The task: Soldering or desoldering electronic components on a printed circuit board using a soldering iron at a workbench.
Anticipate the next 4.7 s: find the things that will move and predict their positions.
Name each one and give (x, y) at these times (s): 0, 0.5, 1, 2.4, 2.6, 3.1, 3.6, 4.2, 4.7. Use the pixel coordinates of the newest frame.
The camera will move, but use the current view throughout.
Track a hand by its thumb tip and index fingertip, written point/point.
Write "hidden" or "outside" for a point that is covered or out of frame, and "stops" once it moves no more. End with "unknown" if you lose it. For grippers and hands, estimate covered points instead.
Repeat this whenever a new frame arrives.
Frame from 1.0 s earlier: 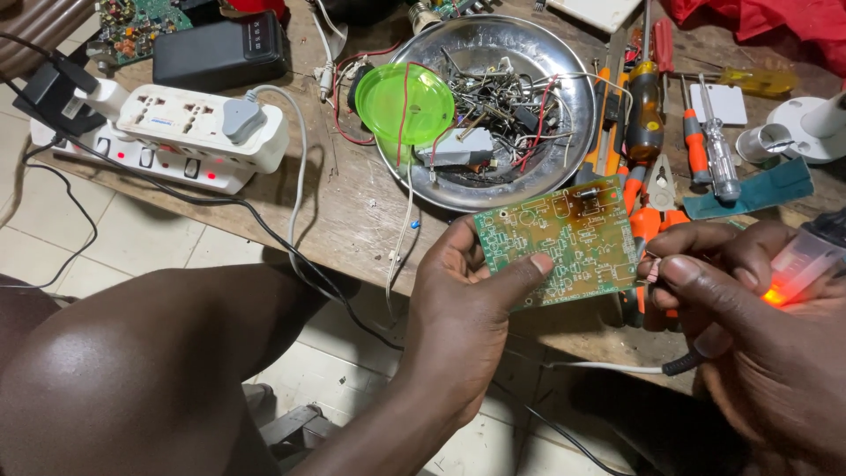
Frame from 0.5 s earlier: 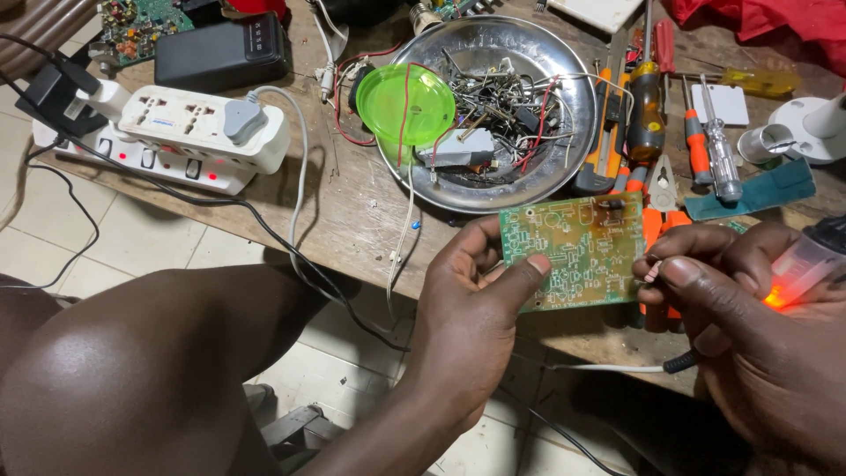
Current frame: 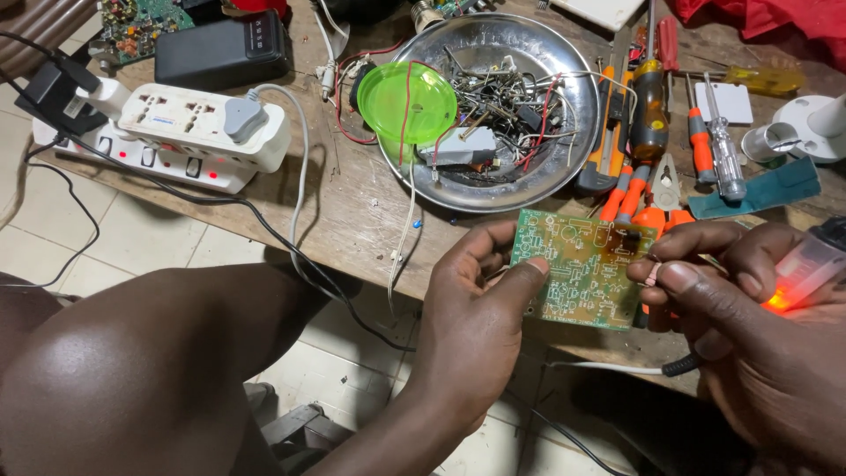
green and brown printed circuit board: (582, 268) (575, 294) (584, 313) (580, 318) (580, 320) (579, 320) (575, 306) (566, 286) (559, 298)
soldering iron with glowing red handle: (825, 250) (837, 266) (804, 268) (786, 269) (785, 269) (777, 270) (801, 255) (743, 250) (740, 258)
small striped resistor: (653, 274) (675, 270) hidden hidden hidden hidden hidden hidden (578, 304)
left hand: (543, 259)/(549, 227) (553, 261)/(555, 236) (575, 276)/(575, 248) (584, 287)/(586, 257) (586, 285)/(587, 256) (586, 286)/(587, 255) (578, 279)/(579, 250) (546, 254)/(547, 192) (561, 256)/(583, 205)
right hand: (674, 267)/(735, 289) (694, 272)/(765, 285) (651, 270)/(725, 308) (643, 276)/(706, 312) (642, 275)/(707, 313) (644, 278)/(699, 310) (649, 268)/(724, 303) (613, 293)/(673, 297) (596, 312)/(660, 309)

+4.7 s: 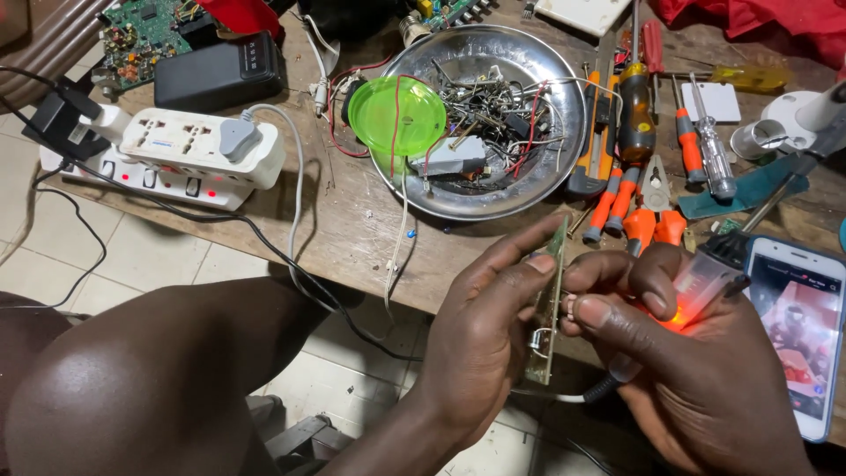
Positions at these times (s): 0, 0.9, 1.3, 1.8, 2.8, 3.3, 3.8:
green and brown printed circuit board: (549, 301) (524, 288) (540, 307) (465, 212) (481, 193) (477, 199) (472, 196)
soldering iron with glowing red handle: (723, 257) (644, 258) (683, 252) (612, 281) (602, 289) stops
small striped resistor: (570, 307) hidden hidden (531, 291) stops
left hand: (547, 261)/(569, 209) (516, 243)/(514, 220) (529, 227)/(597, 238) (465, 199)/(460, 166) (488, 224)/(494, 180) (474, 203)/(471, 137) (475, 200)/(473, 219)
right hand: (585, 314)/(648, 309) (558, 281)/(560, 282) (564, 283)/(624, 316) (602, 301)/(563, 332) (602, 307)/(555, 321) (602, 305)/(556, 317) (594, 305)/(551, 317)

